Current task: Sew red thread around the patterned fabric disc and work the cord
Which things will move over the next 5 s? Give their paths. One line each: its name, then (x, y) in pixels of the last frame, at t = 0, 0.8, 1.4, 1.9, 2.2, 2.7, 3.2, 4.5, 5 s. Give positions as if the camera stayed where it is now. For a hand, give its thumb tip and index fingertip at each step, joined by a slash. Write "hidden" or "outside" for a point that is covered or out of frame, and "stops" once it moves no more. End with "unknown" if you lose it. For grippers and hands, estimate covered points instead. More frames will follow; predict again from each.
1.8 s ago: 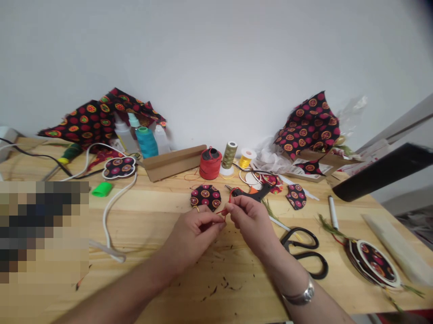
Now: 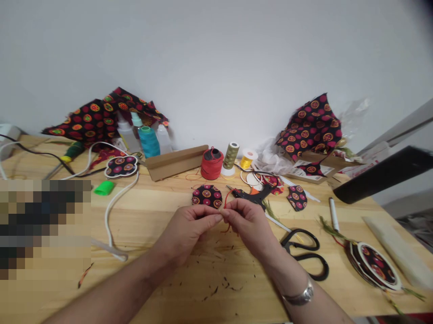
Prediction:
left hand: (223, 215)/(226, 216) (221, 212)/(223, 216) (217, 207)/(220, 209) (216, 206)/(218, 212) (216, 207)/(215, 209) (217, 206)/(218, 209) (220, 210)/(222, 214) (220, 210)/(221, 212) (221, 210)/(224, 210)
right hand: (221, 210)/(225, 217) (224, 205)/(222, 217) (226, 208)/(227, 219) (216, 234)/(211, 236) (206, 256)/(208, 253) (225, 203)/(216, 212) (219, 211)/(215, 209) (230, 203)/(231, 212) (231, 202)/(230, 210)

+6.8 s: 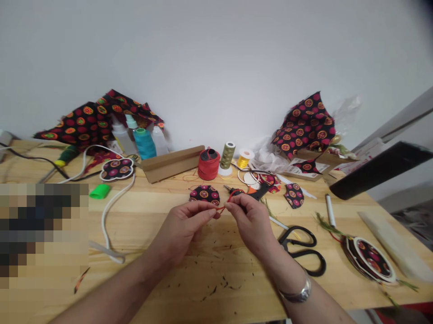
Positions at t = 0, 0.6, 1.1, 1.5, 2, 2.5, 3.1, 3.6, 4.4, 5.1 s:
left hand: (217, 209)/(219, 209) (218, 212)/(219, 213) (218, 211)/(219, 212) (219, 212)/(219, 212) (218, 212)/(220, 213) (219, 212)/(222, 214) (217, 210)/(217, 211) (217, 216)/(218, 214) (215, 229)/(226, 233) (214, 230)/(223, 231)
right hand: (227, 202)/(227, 209) (226, 203)/(226, 211) (226, 204)/(227, 213) (226, 204)/(227, 212) (225, 205)/(225, 213) (226, 205)/(224, 213) (224, 205)/(224, 213) (224, 206)/(225, 215) (225, 206)/(225, 212) (222, 207)/(222, 218)

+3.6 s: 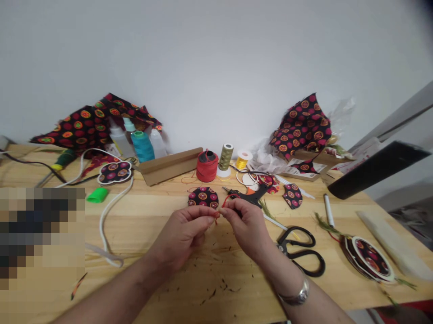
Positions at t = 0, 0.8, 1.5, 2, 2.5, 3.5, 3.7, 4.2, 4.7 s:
short red cord: (219, 212) (222, 216) (221, 217) (224, 218) (233, 210) (221, 210) (221, 210) (222, 212) (219, 214)
left hand: (215, 218)/(217, 216) (213, 231)/(225, 235) (212, 232)/(221, 233) (216, 237)/(220, 236) (203, 222)/(211, 225) (218, 218)/(220, 223) (219, 216)/(219, 222) (219, 218)/(220, 222) (215, 211)/(216, 216)
right hand: (222, 208)/(223, 217) (223, 208)/(223, 214) (221, 209)/(221, 220) (222, 205)/(227, 216) (232, 199)/(235, 208) (217, 212)/(219, 219) (216, 213)/(219, 219) (216, 213)/(220, 215) (221, 207)/(218, 220)

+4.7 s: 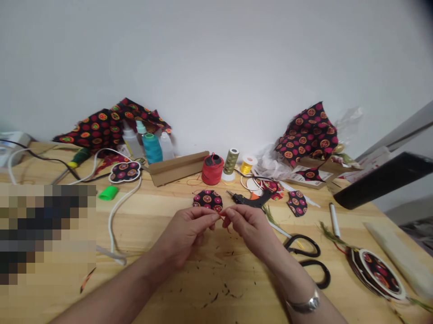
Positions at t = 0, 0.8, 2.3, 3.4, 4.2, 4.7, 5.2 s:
left hand: (220, 214)/(220, 219) (215, 209)/(217, 213) (224, 220)/(223, 228) (227, 228)/(229, 233) (216, 213)/(219, 208) (224, 221)/(229, 217) (223, 220)/(225, 222)
right hand: (226, 210)/(223, 223) (216, 233)/(214, 236) (223, 215)/(225, 222) (229, 208)/(228, 219) (226, 211)/(230, 221) (223, 215)/(226, 223) (222, 215)/(225, 222)

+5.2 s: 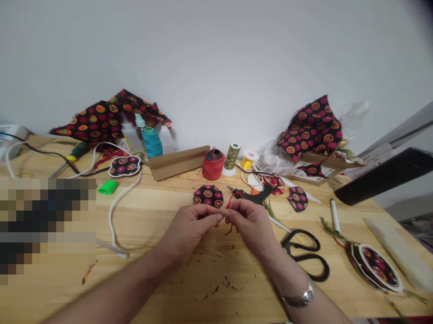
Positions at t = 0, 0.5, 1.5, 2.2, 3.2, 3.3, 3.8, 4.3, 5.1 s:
left hand: (224, 215)/(226, 216) (226, 216)/(227, 219) (219, 208)/(220, 212) (218, 207)/(217, 210) (225, 213)/(226, 218) (226, 214)/(226, 218) (226, 215)/(227, 218) (223, 213)/(222, 220) (221, 209)/(224, 212)
right hand: (223, 210)/(226, 216) (221, 212)/(225, 215) (227, 208)/(229, 217) (214, 235)/(213, 240) (224, 208)/(225, 213) (225, 208)/(226, 213) (226, 208)/(226, 214) (222, 212)/(221, 214) (230, 205)/(227, 211)

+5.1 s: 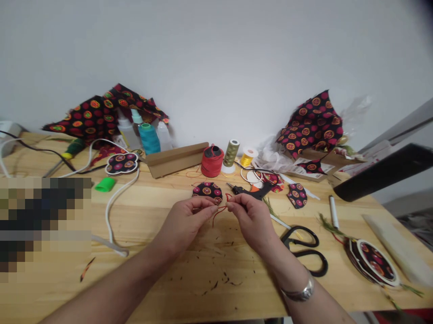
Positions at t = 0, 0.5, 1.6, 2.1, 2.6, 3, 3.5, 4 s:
left hand: (220, 206)/(222, 209) (227, 218)/(228, 225) (225, 218)/(231, 223) (216, 207)/(217, 211) (226, 214)/(228, 205) (223, 211)/(226, 210) (222, 212)/(223, 215) (218, 205)/(219, 208)
right hand: (229, 202)/(226, 208) (229, 201)/(227, 208) (227, 200)/(227, 208) (227, 200)/(229, 207) (222, 205)/(222, 210) (222, 206)/(223, 210) (221, 207)/(221, 211) (227, 205)/(223, 213)

